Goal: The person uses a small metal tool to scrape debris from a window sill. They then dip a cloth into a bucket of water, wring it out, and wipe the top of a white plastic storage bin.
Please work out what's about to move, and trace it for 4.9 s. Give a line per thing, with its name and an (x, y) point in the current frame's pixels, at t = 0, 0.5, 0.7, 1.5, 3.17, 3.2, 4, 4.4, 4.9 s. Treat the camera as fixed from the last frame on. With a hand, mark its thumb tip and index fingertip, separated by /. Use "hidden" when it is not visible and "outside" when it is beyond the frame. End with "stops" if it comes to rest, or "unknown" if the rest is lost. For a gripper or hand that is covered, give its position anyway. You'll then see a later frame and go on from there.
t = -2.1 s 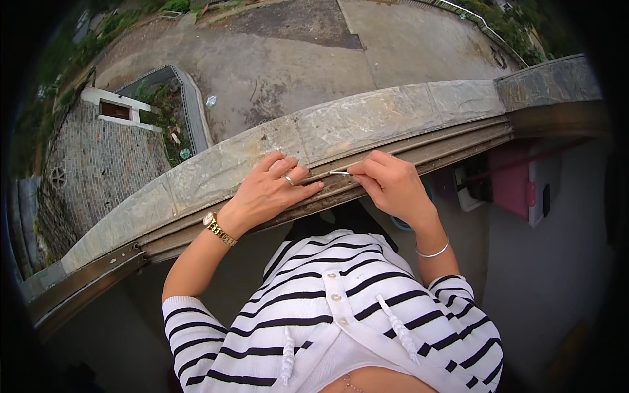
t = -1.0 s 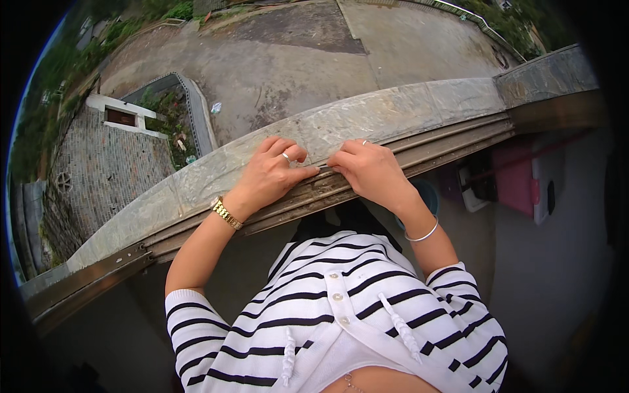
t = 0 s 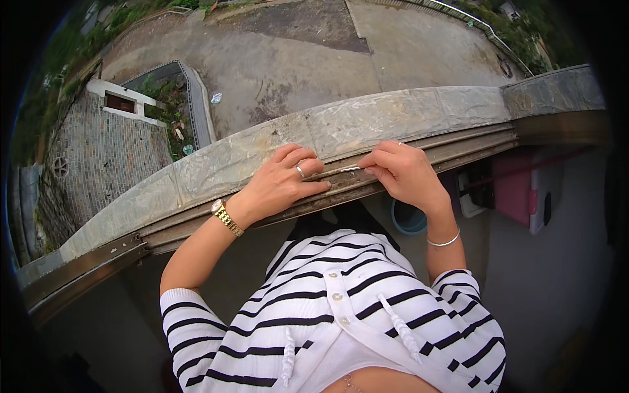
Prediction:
small black-handled screwdriver: (355, 168) (353, 162) (356, 173) (332, 181) (353, 178) (353, 179) (361, 154) (357, 158) (342, 163)
left hand: (309, 190)/(323, 186) (318, 184)/(326, 181) (262, 129)/(264, 113) (289, 183)/(296, 180) (286, 151)/(286, 149) (288, 152)/(287, 150) stops
right hand: (371, 169)/(367, 165) (370, 165)/(368, 161) (371, 175)/(369, 170) (351, 184)/(347, 180) (376, 178)/(375, 177) (375, 180)/(375, 180) (374, 156)/(372, 153) (373, 157)/(371, 158) (356, 157)/(353, 156)

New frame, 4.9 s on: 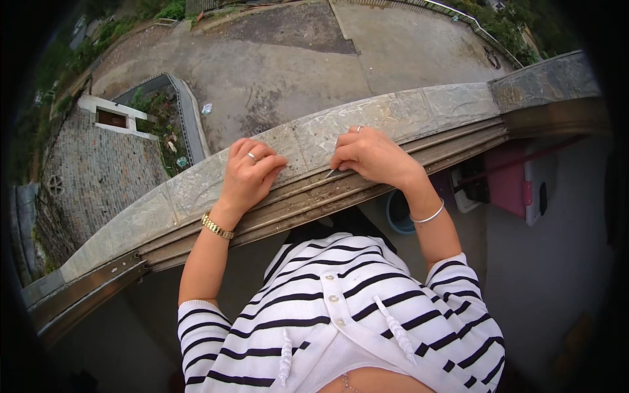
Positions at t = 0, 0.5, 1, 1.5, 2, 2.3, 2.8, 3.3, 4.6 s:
small black-handled screwdriver: (331, 172) (313, 178) (334, 170) (354, 162) (365, 151) (366, 151) (381, 157) (406, 159) (367, 190)
left hand: (279, 165)/(281, 162) (277, 166)/(279, 164) (277, 169)/(281, 165) (295, 184)/(304, 181) (308, 178)/(323, 174) (299, 181)/(314, 176) (301, 150)/(306, 140) (359, 176)/(367, 173) (290, 194)/(291, 191)
right hand: (344, 165)/(341, 164) (331, 173)/(327, 171) (328, 178)/(324, 175) (370, 163)/(367, 158) (374, 156)/(372, 149) (371, 156)/(369, 148) (391, 162)/(390, 155) (413, 164)/(413, 157) (388, 196)/(381, 193)

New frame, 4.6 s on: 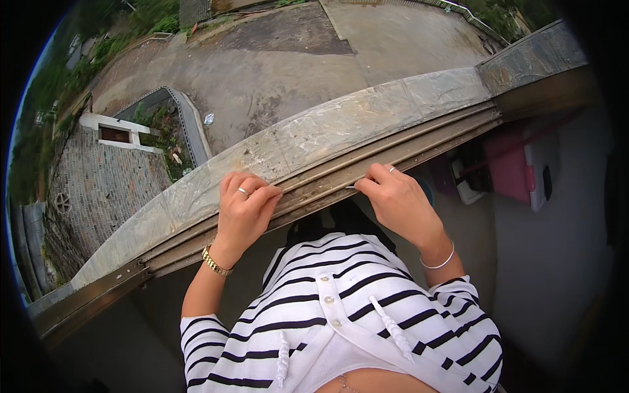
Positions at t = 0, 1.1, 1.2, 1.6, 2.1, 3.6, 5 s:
small black-handled screwdriver: (352, 187) (278, 222) (278, 220) (318, 187) (359, 174) (322, 189) (366, 148)
left hand: (275, 195)/(275, 192) (254, 228)/(252, 226) (254, 230)/(255, 226) (273, 218)/(290, 213) (266, 183)/(265, 169) (256, 172)/(256, 161) (185, 226)/(184, 224)
right hand: (373, 191)/(366, 189) (302, 216)/(294, 216) (302, 214)/(294, 214) (343, 186)/(335, 184) (376, 177)/(372, 173) (343, 187)/(338, 184) (371, 154)/(368, 143)

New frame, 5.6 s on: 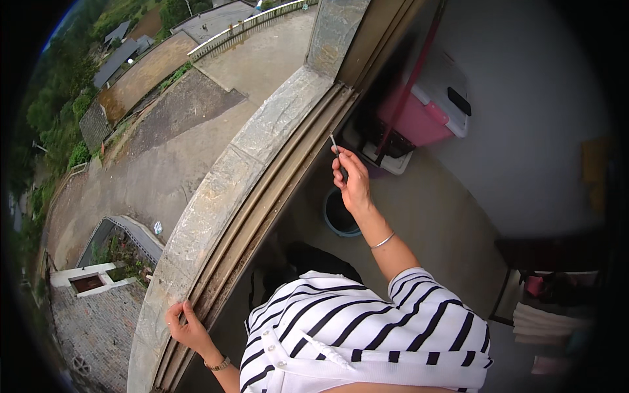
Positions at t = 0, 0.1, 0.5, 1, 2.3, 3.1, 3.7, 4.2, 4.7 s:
small black-handled screwdriver: (336, 148) (351, 159) (382, 189) (407, 177) (451, 110) stops
gray cloth: hidden hidden hidden hidden hidden (337, 211) (357, 223) (361, 219) (369, 216)
left hand: (183, 305)/(185, 309) (178, 308)/(183, 315) (170, 303)/(176, 315) (168, 313)/(164, 313) (367, 228)/(368, 234) (353, 229)/(352, 230) (343, 218)/(348, 216) (346, 219)/(356, 214) (363, 213)/(357, 214)
right hand: (341, 155)/(332, 150) (354, 155)/(346, 152) (381, 187)/(380, 182) (406, 181)/(406, 172) (415, 147)/(414, 145) (340, 223)/(336, 218) (366, 226)/(364, 221) (359, 206)/(352, 206) (368, 203)/(364, 207)

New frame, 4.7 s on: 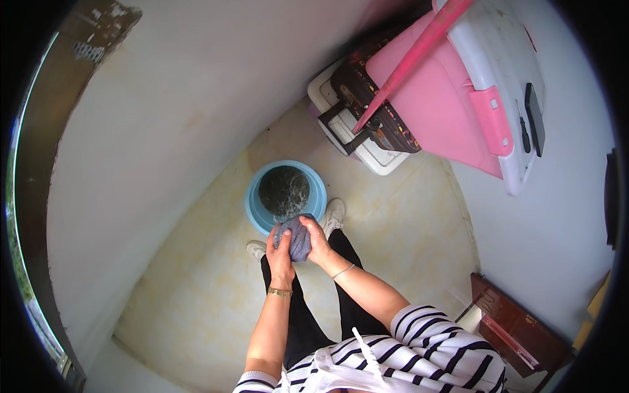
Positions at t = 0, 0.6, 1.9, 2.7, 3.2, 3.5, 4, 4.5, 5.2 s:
gray cloth: (296, 237) (296, 251) (312, 253) (319, 269) (353, 325) (335, 351) (491, 292) (532, 235) (574, 129)
left hand: (286, 231)/(282, 224) (311, 259)/(308, 250) (308, 267)/(314, 259) (289, 278)/(285, 272) (359, 324)/(338, 302) (313, 354)/(314, 332) (457, 288)/(457, 272) (544, 240)/(535, 232) (530, 136)/(530, 128)
right hand: (300, 216)/(295, 218) (287, 227)/(283, 236) (273, 244)/(280, 246) (328, 258)/(323, 237) (352, 344)/(342, 306) (351, 361)/(347, 339) (543, 279)/(531, 275) (533, 230)/(532, 210) (578, 133)/(575, 121)

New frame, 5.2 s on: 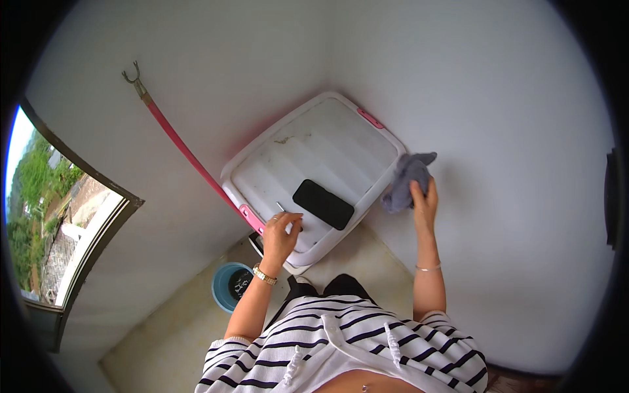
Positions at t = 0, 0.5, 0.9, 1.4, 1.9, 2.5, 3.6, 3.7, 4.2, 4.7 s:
gray cloth: (408, 181) (336, 139) (305, 140) (275, 152) (333, 141) (333, 122) (368, 182) (360, 177) (281, 157) (311, 132)
left hand: (298, 221)/(298, 216) (250, 219)/(236, 207) (253, 224)/(238, 209) (252, 223)/(238, 209) (253, 224)/(238, 209) (247, 225)/(234, 212) (246, 224)/(232, 211) (248, 223)/(234, 210) (251, 220)/(237, 206) (254, 220)/(239, 207)
right hand: (411, 182)/(414, 171) (314, 145)/(316, 130) (297, 150)/(289, 138) (268, 169)/(260, 160) (327, 158)/(323, 145) (329, 119)/(332, 108) (363, 192)/(361, 179) (349, 186)/(346, 174) (261, 175)/(257, 164) (290, 143)/(288, 134)

